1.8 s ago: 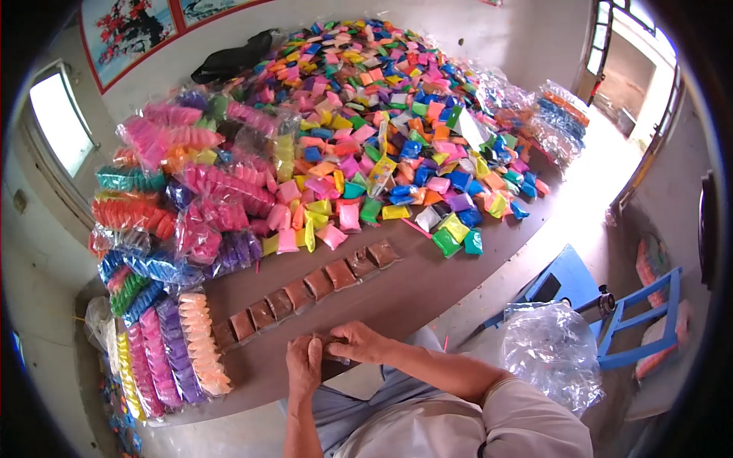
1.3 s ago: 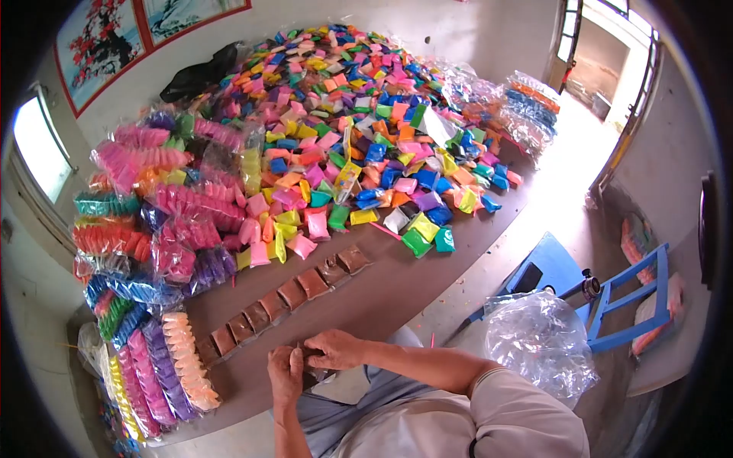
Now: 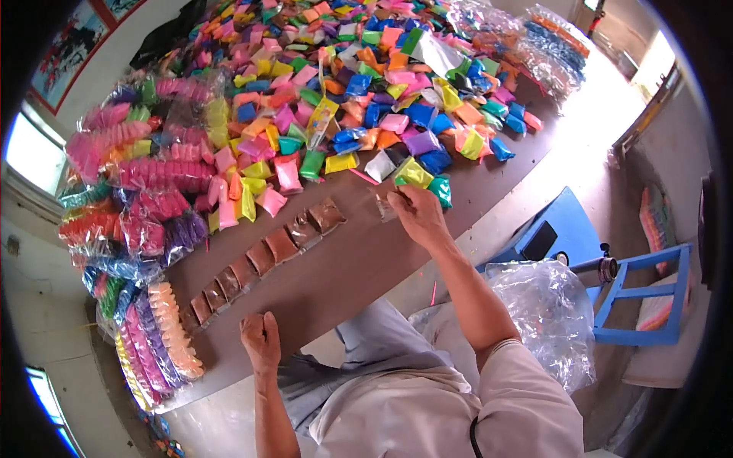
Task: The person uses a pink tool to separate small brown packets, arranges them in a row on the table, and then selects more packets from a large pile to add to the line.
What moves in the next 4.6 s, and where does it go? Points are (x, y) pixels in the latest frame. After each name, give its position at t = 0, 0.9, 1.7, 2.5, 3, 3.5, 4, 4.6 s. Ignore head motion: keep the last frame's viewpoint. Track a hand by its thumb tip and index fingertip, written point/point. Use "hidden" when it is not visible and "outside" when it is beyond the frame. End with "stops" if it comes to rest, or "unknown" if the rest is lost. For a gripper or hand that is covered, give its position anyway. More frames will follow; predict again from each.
brown clay packet: (386, 206) (345, 203) stops
left hand: (268, 313)/(266, 330) (276, 313)/(272, 328) (277, 315)/(273, 328) (297, 332)/(280, 312) (280, 327)/(268, 310) (279, 323)/(274, 324) (276, 318)/(269, 332) (277, 316)/(272, 330)
right hand: (392, 193)/(401, 200) (344, 212)/(341, 199) (331, 221)/(328, 208) (211, 352)/(197, 317) (225, 326)/(221, 292) (244, 301)/(248, 270) (273, 276)/(285, 240) (309, 248)/(316, 207)

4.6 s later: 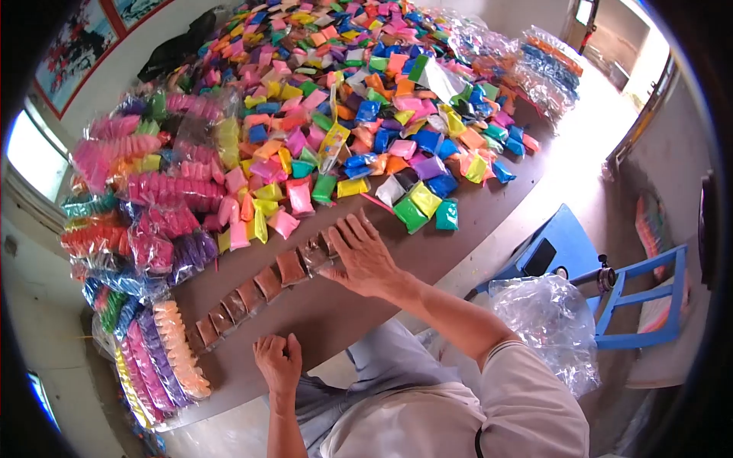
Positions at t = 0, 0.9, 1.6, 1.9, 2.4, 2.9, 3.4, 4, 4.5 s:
tan clay packet: hidden hidden hidden hidden (320, 102) (326, 104) (322, 106) (349, 181) (399, 220)
clear pouch with yellow label: (333, 143) (333, 143) (359, 59) (361, 66) stops
right hand: (324, 270)/(331, 229) (328, 212)/(313, 187) (382, 56)/(381, 51) (359, 73)/(358, 69) (324, 108)/(314, 94) (338, 105)/(337, 102) (325, 107)/(322, 105) (361, 177)/(352, 177) (399, 223)/(397, 218)

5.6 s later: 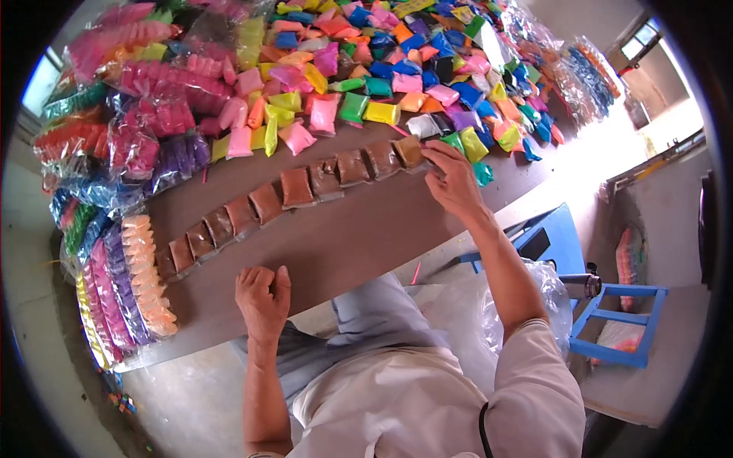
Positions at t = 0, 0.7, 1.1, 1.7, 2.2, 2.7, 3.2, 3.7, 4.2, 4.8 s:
dark brown clay packet: hidden hidden (352, 66) (352, 66) (339, 67) (282, 250) (259, 273) (261, 270) (265, 270) (440, 152)
right hand: (434, 172)/(425, 151) (431, 163)/(415, 149) (463, 141)/(454, 128) (375, 72)/(377, 65) (347, 71)/(359, 69) (303, 243)/(297, 232) (274, 274)/(267, 266) (271, 271)/(267, 269) (270, 276)/(268, 273) (446, 157)/(452, 151)

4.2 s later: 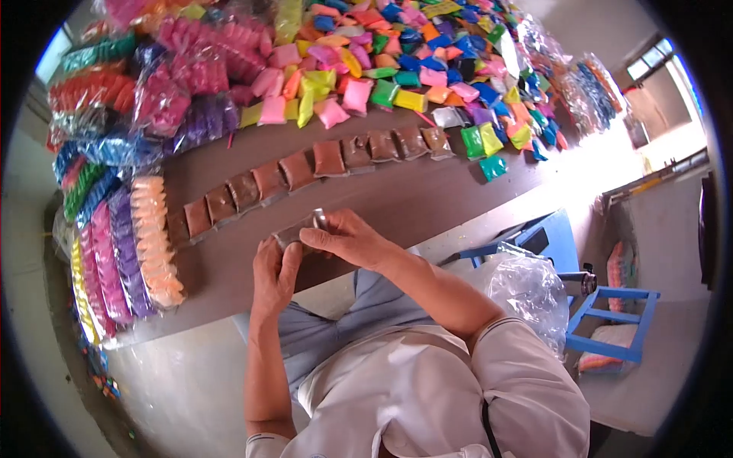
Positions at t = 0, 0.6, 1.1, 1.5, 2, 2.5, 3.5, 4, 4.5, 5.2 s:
dark brown clay packet: (299, 231) (467, 139) (458, 137) stops
left hand: (299, 246)/(298, 251) (306, 245)/(294, 262) (309, 243)/(296, 260) (311, 243)/(299, 259) (309, 247)/(299, 261) (311, 245)/(302, 260) (306, 242)/(296, 256) (310, 242)/(300, 261) (309, 242)/(299, 253) (324, 251)/(318, 264)
right hand: (303, 239)/(298, 237) (470, 144)/(475, 141) (467, 138)/(471, 140) (461, 140)/(461, 134) (465, 145)/(462, 143) (457, 185)/(459, 184) (456, 289)/(470, 303) (492, 249)/(502, 265) (574, 263)/(573, 262) (526, 283)/(529, 263)

